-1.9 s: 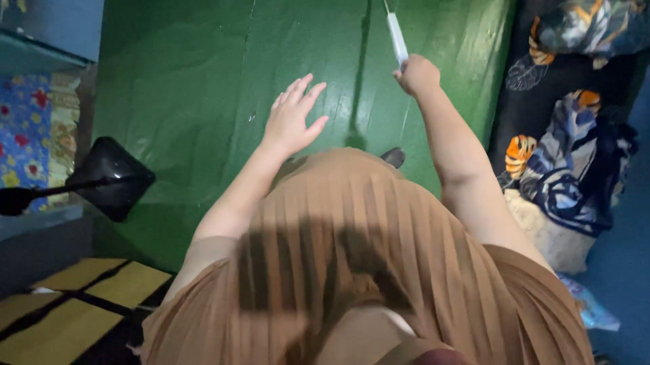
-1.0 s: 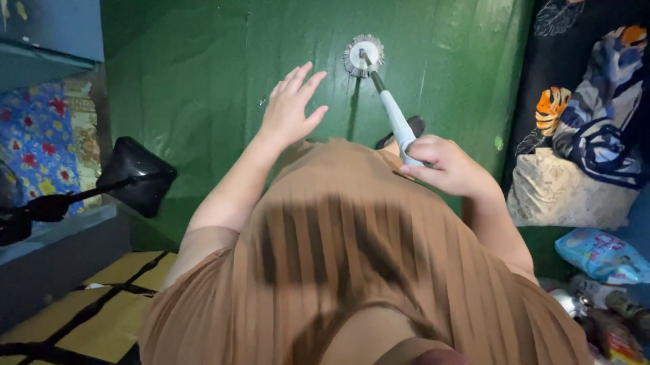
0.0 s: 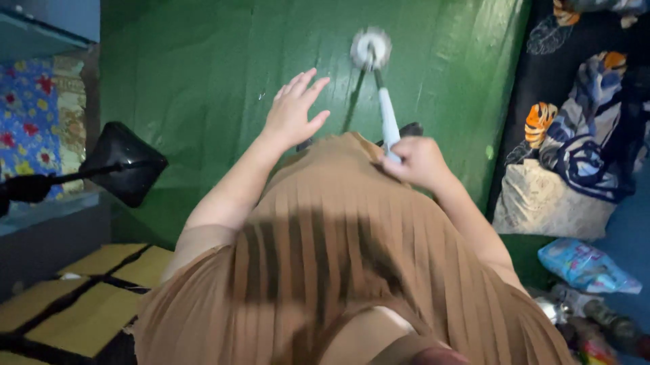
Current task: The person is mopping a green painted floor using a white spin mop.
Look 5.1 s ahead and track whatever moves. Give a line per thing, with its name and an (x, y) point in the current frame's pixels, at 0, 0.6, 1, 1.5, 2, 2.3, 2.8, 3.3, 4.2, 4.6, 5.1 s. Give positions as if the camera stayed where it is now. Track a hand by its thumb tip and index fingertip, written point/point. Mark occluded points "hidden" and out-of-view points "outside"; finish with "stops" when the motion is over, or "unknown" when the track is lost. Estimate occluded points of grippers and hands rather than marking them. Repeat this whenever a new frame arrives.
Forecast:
white spin mop: (383, 92) (388, 30) (402, 97) (438, 42) (447, 97) (449, 100) (460, 82) (432, 118) (426, 132) (476, 116) (465, 138)
left hand: (327, 113)/(326, 80) (317, 118)/(312, 87) (317, 118)/(310, 87) (317, 122)/(313, 89) (365, 117)/(377, 81) (373, 145)/(393, 113) (374, 146)/(391, 114) (362, 114)/(369, 72) (378, 95)/(391, 48) (374, 97)/(384, 49) (395, 114)/(404, 65)
right hand: (379, 158)/(404, 166) (384, 89)/(393, 96) (385, 155)/(406, 167) (414, 98)/(420, 106) (411, 138)/(426, 153) (410, 156)/(424, 164) (424, 128)/(437, 140) (392, 160)/(412, 177) (393, 162)/(412, 181) (440, 150)/(446, 159) (421, 171)/(434, 187)

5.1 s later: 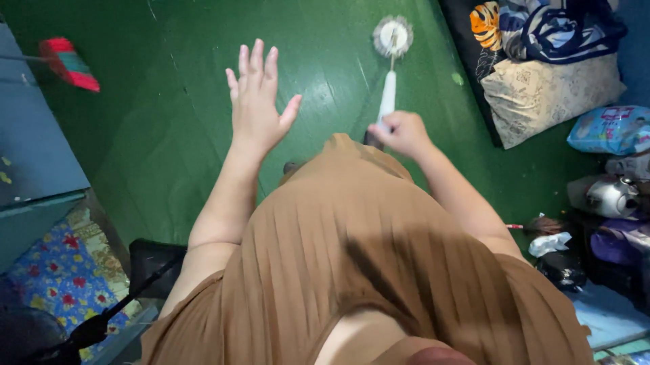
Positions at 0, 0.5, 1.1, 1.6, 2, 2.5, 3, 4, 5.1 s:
white spin mop: (391, 75) (405, 55) outside (362, 21) (276, 85) (278, 81) (255, 24) (286, 68) (329, 7)
left hand: (299, 96)/(274, 50) (311, 97)/(285, 58) (338, 87)/(307, 48) (259, 102)/(225, 67) (228, 126)/(192, 95) (236, 121)/(195, 100) (251, 106)/(210, 89) (215, 115)/(178, 79) (208, 36)/outside
right hand: (370, 127)/(392, 135) (381, 118)/(401, 124) (442, 52)/(450, 49) (358, 81)/(372, 84) (312, 143)/(324, 140) (323, 127)/(340, 116) (302, 72)/(303, 60) (301, 119)/(318, 117) (335, 42)/(351, 53)

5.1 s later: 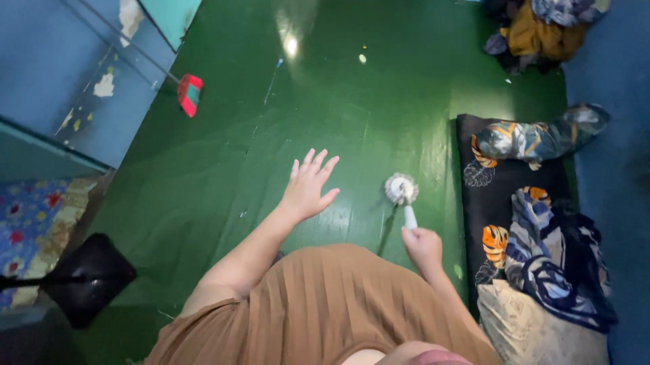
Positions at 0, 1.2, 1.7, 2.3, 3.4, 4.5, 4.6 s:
white spin mop: (408, 209) (410, 189) (402, 191) (392, 211) (381, 172) (376, 200) (374, 193)
left hand: (336, 192)/(337, 158) (334, 187)/(335, 155) (332, 192)/(335, 161) (337, 191)/(333, 161) (337, 194)/(337, 162) (334, 198)/(326, 168) (337, 200)/(330, 170)
right hand: (403, 232)/(409, 245) (379, 215)/(391, 225) (382, 221)/(390, 225) (388, 252)/(392, 255) (374, 219)/(382, 218) (375, 244)/(390, 246) (371, 237)/(384, 238)

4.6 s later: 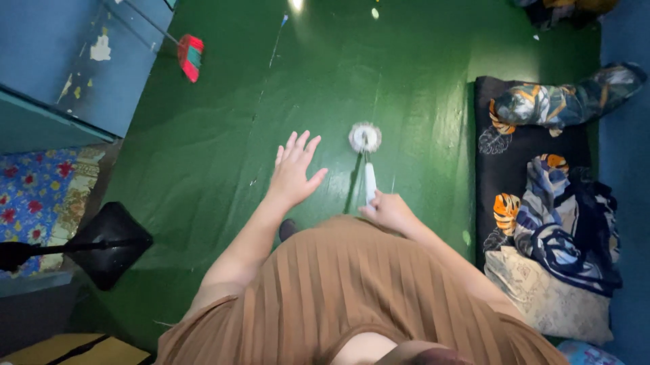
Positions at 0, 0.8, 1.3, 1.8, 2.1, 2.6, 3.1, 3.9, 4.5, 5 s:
white spin mop: (369, 166) (369, 175) (366, 201) (379, 170) (369, 196) (396, 179) (411, 194) (468, 122) (446, 128) (428, 146)
left hand: (325, 172)/(319, 138) (317, 190)/(319, 156) (311, 197)/(309, 164) (308, 200)/(305, 168) (307, 195)/(303, 165) (293, 194)/(289, 163) (347, 186)/(355, 156) (401, 152)/(396, 122) (417, 116)/(430, 83) (368, 88)/(380, 57)
right hand: (361, 212)/(376, 214) (356, 221)/(366, 208) (353, 251)/(366, 258) (369, 215)/(370, 207) (365, 237)/(382, 253) (388, 231)/(390, 223) (396, 249)/(406, 246) (457, 168)/(467, 169) (431, 167)/(433, 175) (417, 195)/(425, 209)

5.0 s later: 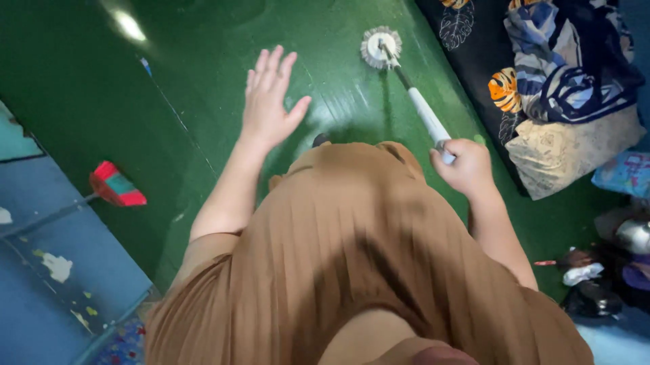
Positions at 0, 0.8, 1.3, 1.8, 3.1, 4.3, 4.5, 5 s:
white spin mop: (413, 92) (418, 121) (431, 59) (446, 103) (407, 147) (418, 133) (416, 157) (443, 137)
left hand: (309, 98)/(295, 54) (330, 116)/(325, 74) (386, 132)/(378, 91) (366, 149)/(349, 115) (299, 175)/(287, 138) (320, 173)/(318, 134) (301, 165)/(291, 128) (343, 169)/(339, 133)
right hand: (434, 152)/(451, 164) (435, 181)/(448, 192) (436, 124)/(442, 127) (456, 154)/(469, 161) (395, 196)/(413, 203) (409, 184)/(416, 191) (416, 211)/(426, 220) (441, 185)/(445, 189)

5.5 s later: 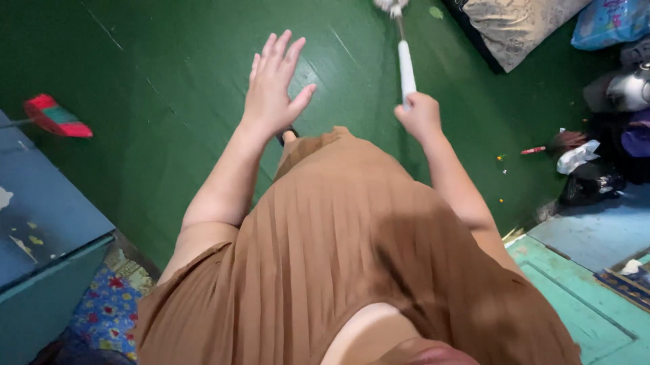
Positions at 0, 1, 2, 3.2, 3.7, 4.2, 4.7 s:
white spin mop: (403, 46) (404, 88) (389, 67) (390, 100) (383, 62) (387, 63) (396, 83)
left hand: (312, 87)/(303, 42) (297, 100)/(284, 56) (287, 102)/(277, 56) (301, 98)/(294, 55) (312, 95)/(305, 50) (310, 90)/(304, 48) (308, 79)/(299, 33)
right hand: (401, 109)/(414, 112) (403, 148)/(417, 157) (392, 125)/(403, 135) (404, 154)/(419, 170) (375, 134)/(388, 137) (383, 119)/(400, 130) (412, 151)/(419, 158)

